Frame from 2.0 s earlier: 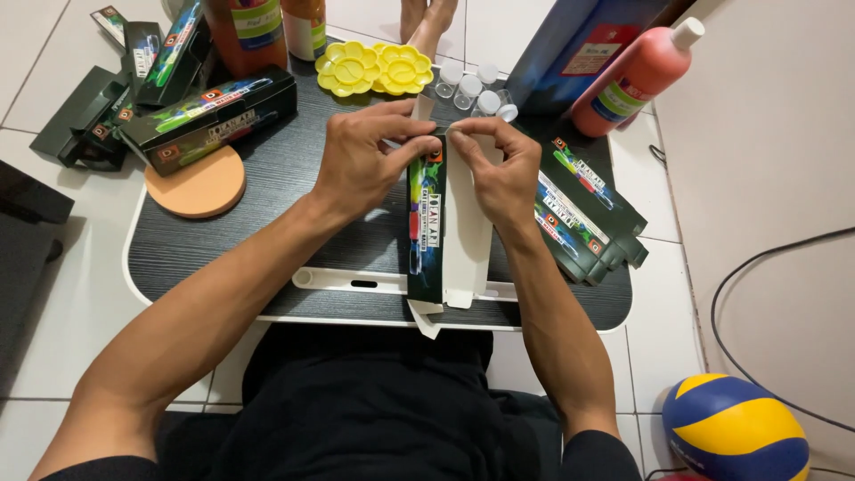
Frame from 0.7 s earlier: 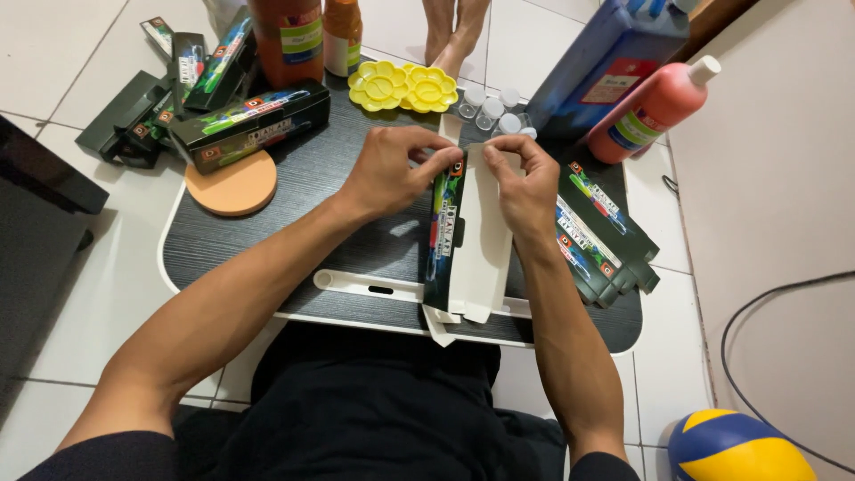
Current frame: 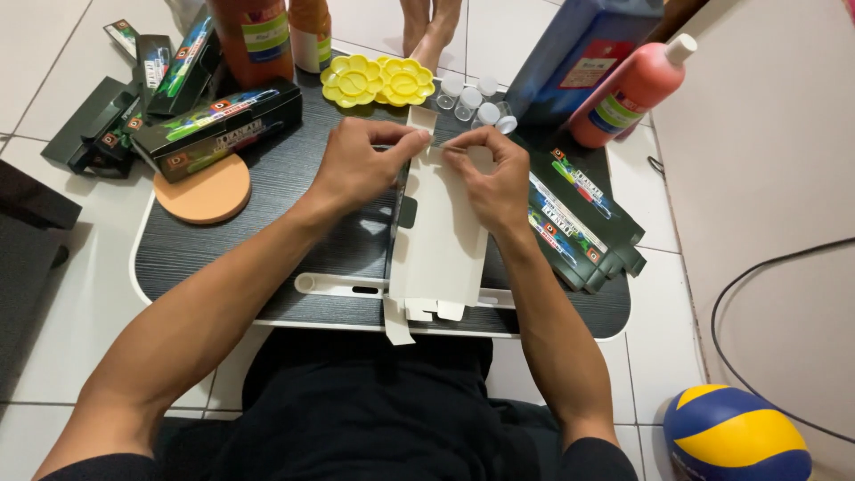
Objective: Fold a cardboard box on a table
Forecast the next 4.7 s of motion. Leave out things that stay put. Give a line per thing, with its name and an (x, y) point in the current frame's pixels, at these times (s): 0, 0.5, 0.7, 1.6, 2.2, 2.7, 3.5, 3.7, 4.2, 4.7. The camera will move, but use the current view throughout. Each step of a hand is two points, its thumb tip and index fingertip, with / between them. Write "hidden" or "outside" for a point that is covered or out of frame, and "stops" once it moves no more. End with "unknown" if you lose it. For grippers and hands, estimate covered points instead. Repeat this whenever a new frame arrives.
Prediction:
dark green printed cardboard box: (438, 227) (439, 236) (439, 238) (452, 235) (438, 238) (446, 242) (440, 236) (444, 238) (426, 236) (424, 241)
left hand: (432, 137)/(424, 129) (453, 165)/(429, 146) (452, 168)/(435, 150) (446, 155)/(440, 143) (441, 148)/(437, 146) (436, 153)/(434, 152) (438, 161)/(434, 146) (435, 159)/(433, 151) (436, 154)/(430, 138) (444, 165)/(433, 143)

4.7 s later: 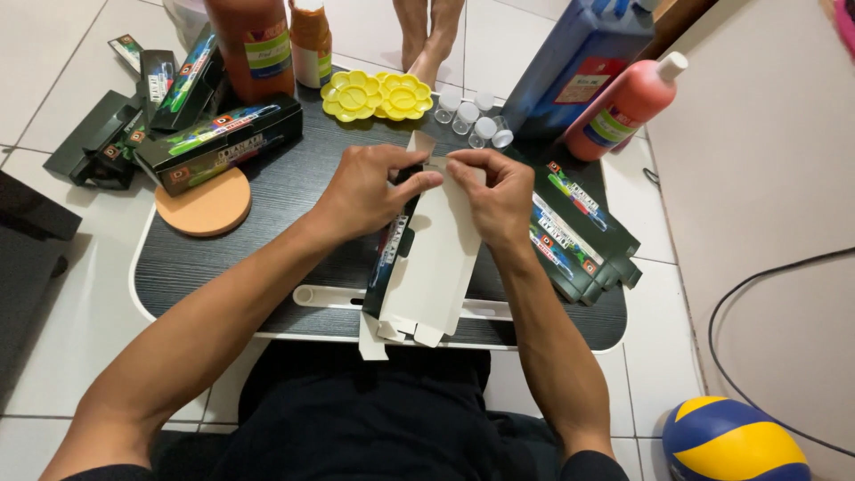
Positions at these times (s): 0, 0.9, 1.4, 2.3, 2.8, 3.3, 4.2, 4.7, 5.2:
dark green printed cardboard box: (422, 251) (441, 251) (452, 243) (449, 192) (442, 184) (435, 180) (427, 156) (425, 145) (431, 135)
left hand: (442, 176)/(432, 155) (440, 173)/(429, 135) (440, 162)/(442, 149) (415, 155)/(411, 128) (410, 137)/(402, 127) (403, 129)/(395, 119) (388, 104)/(381, 101) (377, 91)/(370, 90) (373, 106)/(370, 84)
right hand: (451, 163)/(451, 153) (448, 166)/(438, 157) (460, 151)/(465, 146) (452, 131)/(446, 137) (418, 197)/(423, 137) (422, 216)/(425, 143) (433, 222)/(433, 143) (448, 220)/(440, 147) (445, 199)/(460, 132)

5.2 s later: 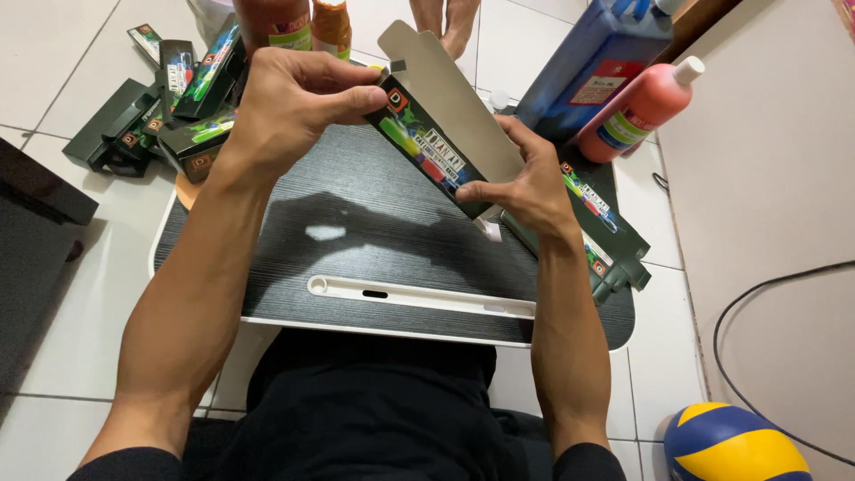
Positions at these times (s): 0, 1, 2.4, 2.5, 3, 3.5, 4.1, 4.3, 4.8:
dark green printed cardboard box: (441, 128) (465, 88) (407, 175) (404, 173) (415, 188) (419, 200) (423, 198) (424, 201) (430, 209)
left hand: (384, 96)/(382, 75) (447, 142)/(439, 132) (421, 113)/(393, 69) (414, 110)/(397, 69) (409, 102)/(417, 82) (422, 117)/(417, 101) (431, 120)/(427, 111) (427, 116)/(424, 115) (419, 116)/(425, 118)
right hand: (452, 192)/(469, 127) (446, 141)/(451, 138) (419, 251)/(417, 263) (404, 257)/(406, 261) (427, 119)/(432, 103) (441, 120)/(433, 107) (450, 118)/(444, 107) (452, 119)/(446, 107) (438, 128)/(439, 111)

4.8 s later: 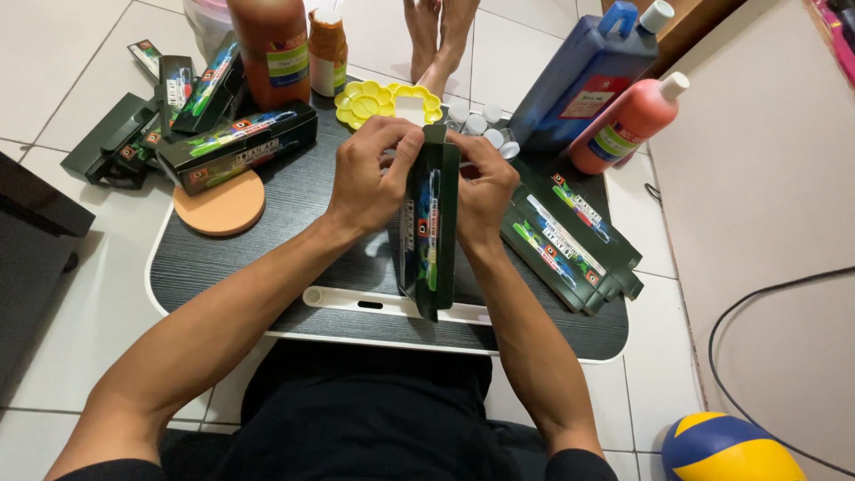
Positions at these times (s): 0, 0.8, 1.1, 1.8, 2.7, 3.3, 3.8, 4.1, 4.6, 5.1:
dark green printed cardboard box: (429, 220) (449, 226) (450, 227) (448, 221) (453, 216) (455, 216) (451, 220) (452, 217) (452, 219) (446, 223)
left hand: (418, 131)/(424, 133) (431, 145)/(431, 125) (432, 145)/(431, 128) (435, 153)/(432, 128) (436, 156)/(425, 126) (435, 153)/(430, 125) (434, 153)/(430, 125) (435, 154)/(429, 123) (432, 154)/(430, 125) (422, 147)/(428, 141)
right hand: (437, 142)/(438, 127) (444, 145)/(443, 136) (437, 153)/(440, 145) (451, 149)/(453, 142) (451, 146)/(458, 132) (451, 147)/(454, 135) (447, 150)/(449, 135) (451, 146)/(452, 132) (445, 149)/(444, 133) (433, 158)/(431, 145)

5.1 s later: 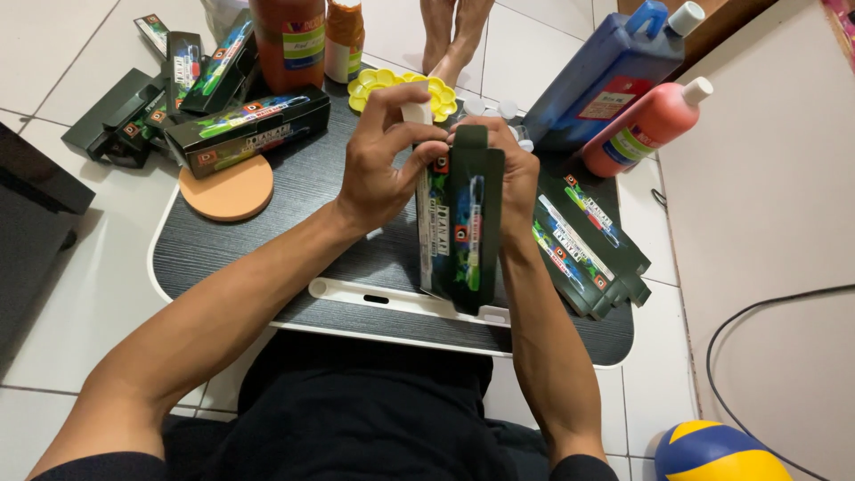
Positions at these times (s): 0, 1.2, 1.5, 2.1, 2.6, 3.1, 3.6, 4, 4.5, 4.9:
dark green printed cardboard box: (460, 220) (469, 223) (476, 225) (470, 204) (465, 212) (458, 216) (461, 214) (476, 227) (450, 162) (459, 131)
left hand: (442, 140)/(447, 134) (457, 158)/(455, 131) (462, 158)/(460, 132) (446, 149)/(446, 132) (443, 165)/(442, 147) (436, 166)/(436, 142) (442, 168)/(442, 142) (437, 192)/(444, 155) (424, 192)/(425, 182) (439, 196)/(448, 190)
right hand: (450, 152)/(449, 138) (464, 150)/(463, 148) (472, 148)/(469, 155) (476, 148)/(476, 140) (467, 153)/(468, 154) (472, 150)/(477, 140) (469, 141)/(474, 130) (476, 157)/(480, 149) (458, 186)/(470, 198) (444, 200)/(451, 187)

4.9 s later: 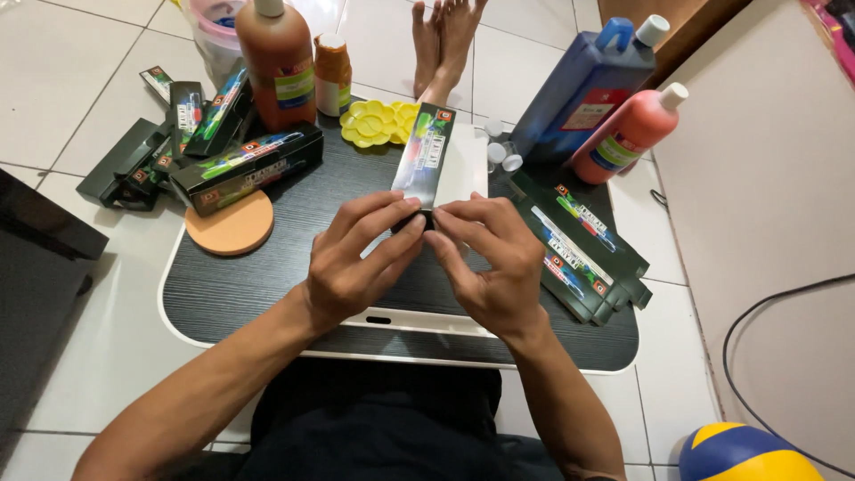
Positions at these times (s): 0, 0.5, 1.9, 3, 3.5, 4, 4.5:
dark green printed cardboard box: (436, 163) (432, 165) (406, 202) (426, 210) (422, 211) stops
left hand: (423, 225)/(429, 220) (424, 223)/(430, 222) (364, 150)/(353, 143) (377, 207)/(356, 188) (364, 200)/(363, 177) (375, 188)/(362, 177) (376, 201)/(364, 177)
right hand: (428, 228)/(434, 216) (428, 227)/(425, 224) (431, 260)/(440, 264) (475, 229)/(476, 226) (474, 226)/(491, 212) (492, 218)/(496, 200) (492, 216)/(491, 204)

